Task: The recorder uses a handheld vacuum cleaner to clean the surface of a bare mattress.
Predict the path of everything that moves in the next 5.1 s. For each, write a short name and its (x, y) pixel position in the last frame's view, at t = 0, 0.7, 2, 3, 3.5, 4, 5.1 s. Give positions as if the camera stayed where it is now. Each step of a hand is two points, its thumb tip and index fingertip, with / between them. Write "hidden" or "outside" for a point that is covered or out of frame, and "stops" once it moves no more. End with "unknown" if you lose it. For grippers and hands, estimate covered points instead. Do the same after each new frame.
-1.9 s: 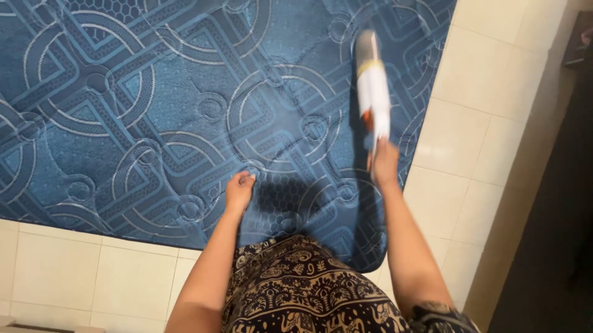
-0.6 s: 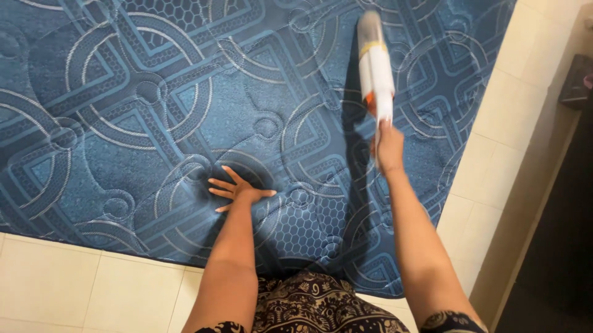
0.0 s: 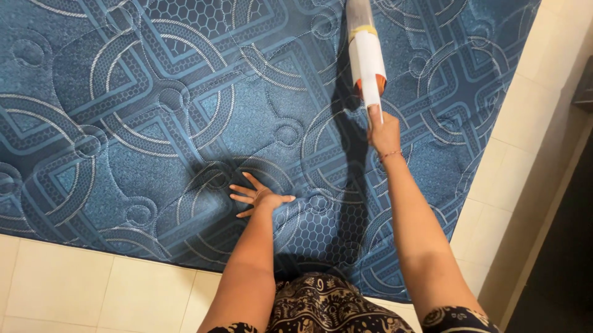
white handheld vacuum cleaner: (367, 56) (370, 99) (410, 285) outside (230, 327) (176, 291) (157, 222)
left hand: (295, 197)/(242, 174) (295, 199)/(240, 173) (255, 292)/(229, 269) outside outside outside (21, 315)/outside
right hand: (371, 111)/(369, 130) (357, 153)/(363, 161) (393, 327)/(393, 327) outside outside (195, 324)/(204, 326) (176, 262)/(176, 275)

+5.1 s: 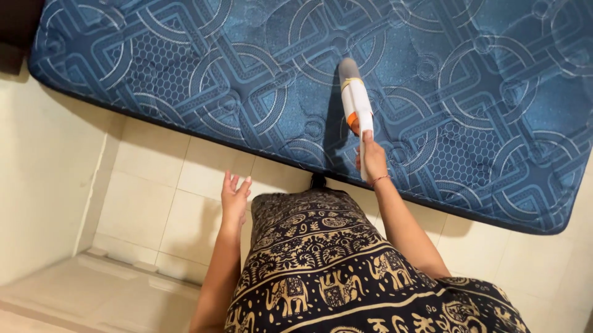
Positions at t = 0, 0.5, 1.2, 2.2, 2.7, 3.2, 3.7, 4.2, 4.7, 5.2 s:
white handheld vacuum cleaner: (356, 102) (332, 164) (316, 150) (344, 205) (363, 197) (401, 176) (420, 200) (461, 105) (434, 122) (401, 148)
left hand: (248, 180)/(226, 172) (230, 154)/(214, 138) (206, 149)/(194, 132) (198, 133)/(187, 118) (205, 124)/(195, 107) (234, 120)/(224, 103) (269, 124)/(254, 109) (300, 125)/(281, 111) (293, 134)/(273, 125) (286, 140)/(266, 134)
right hand: (369, 131)/(359, 151) (337, 208)/(333, 224) (313, 194)/(307, 207) (325, 246)/(318, 255) (343, 237)/(337, 248) (387, 213)/(371, 226) (408, 246)/(396, 256) (467, 141)/(444, 157) (436, 167)/(428, 182) (413, 194)/(409, 200)

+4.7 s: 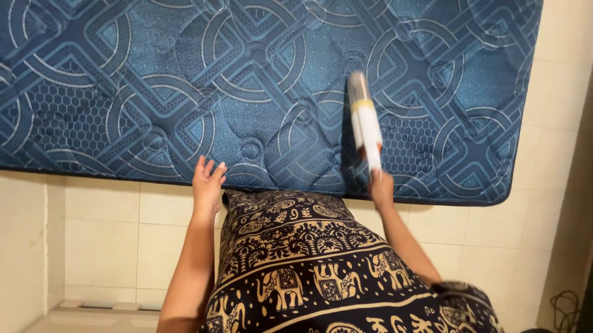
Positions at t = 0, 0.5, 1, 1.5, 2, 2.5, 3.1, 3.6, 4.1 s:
white handheld vacuum cleaner: (366, 123) (341, 152) (323, 90) (293, 103) (272, 137) (254, 43) (271, 47) (291, 95) (316, 121)
left hand: (222, 166)/(202, 158) (216, 174)/(196, 168) (216, 164)/(196, 156) (204, 150)/(186, 143) (176, 156)/(162, 150) (162, 132)/(149, 126) (164, 102)/(154, 92) (165, 113)/(156, 104) (177, 118)/(166, 110)
right hand: (375, 168)/(370, 184) (359, 198)/(357, 203) (343, 129)/(340, 151) (310, 144)/(320, 150) (286, 185)/(301, 184) (272, 79)/(270, 106) (275, 90)/(277, 109) (289, 141)/(291, 158) (313, 166)/(308, 180)

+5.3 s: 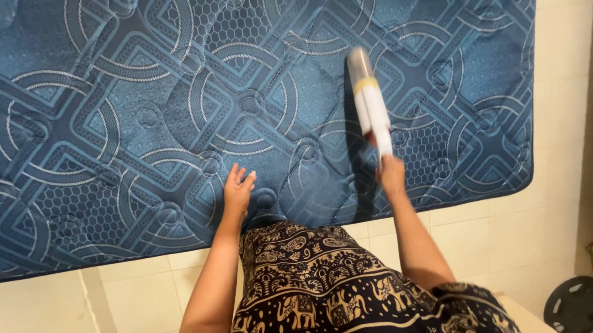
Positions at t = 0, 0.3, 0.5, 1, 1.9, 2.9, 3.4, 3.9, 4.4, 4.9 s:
white handheld vacuum cleaner: (372, 105) (385, 140) (388, 75) (370, 37) (335, 73) outside (259, 56) (241, 58) (273, 39) (342, 128)
left hand: (253, 174)/(236, 164) (265, 168)/(248, 160) (270, 163)/(250, 157) (272, 157)/(243, 151) (268, 139)/(215, 141) (267, 137)/(213, 141) (266, 137)/(214, 142) (267, 139)/(216, 141) (254, 144)/(219, 142) (164, 215)/(163, 212)
right hand: (386, 153)/(379, 168) (399, 189)/(395, 200) (409, 122)/(401, 139) (393, 83)/(383, 102) (356, 114)/(357, 129) (297, 24)/(305, 46) (286, 105)/(295, 103) (272, 107)/(285, 115) (289, 82)/(299, 104) (339, 168)/(342, 184)

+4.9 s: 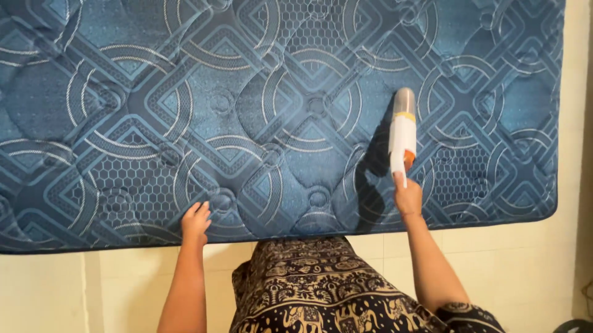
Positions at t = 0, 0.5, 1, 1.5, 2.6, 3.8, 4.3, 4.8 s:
white handheld vacuum cleaner: (403, 136) (377, 207) (354, 256) (345, 276) (173, 251) (162, 208) (168, 262) (162, 267)
left hand: (210, 203)/(205, 201) (235, 231)/(238, 229) (244, 296)/(243, 292) (220, 322)/(219, 317) outside (75, 260)/(81, 256) (31, 235)/(37, 231) (16, 235)/(25, 231)
right hand: (397, 172)/(394, 190) (380, 256)/(389, 261) (372, 307)/(379, 300) (373, 324)/(384, 314) (202, 278)/(207, 291) (191, 246)/(190, 266) (173, 321)/(178, 321) (167, 326)/outside

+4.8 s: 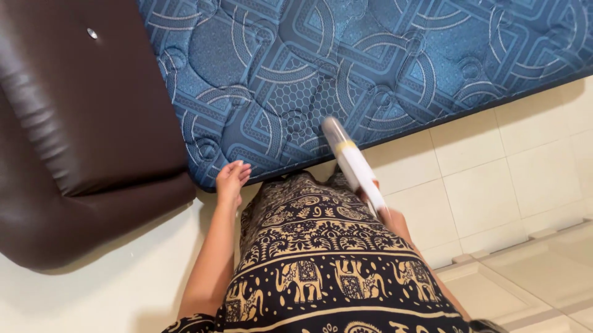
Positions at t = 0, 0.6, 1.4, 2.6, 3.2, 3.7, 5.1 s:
white handheld vacuum cleaner: (354, 166) (350, 125) (392, 148) (452, 114) (463, 45) (437, 39) outside
left hand: (241, 163)/(242, 161) (242, 152)/(243, 151) (234, 145)/(236, 144) (303, 100)/(302, 100) (309, 113)/(308, 112) (307, 127)/(305, 127) (289, 105)/(289, 104)
right hand: (382, 207)/(381, 221) (366, 166)/(368, 178) (400, 193)/(398, 209) (471, 162)/(465, 177) (494, 80)/(482, 100) (460, 79)/(457, 100) (421, 25)/(412, 53)

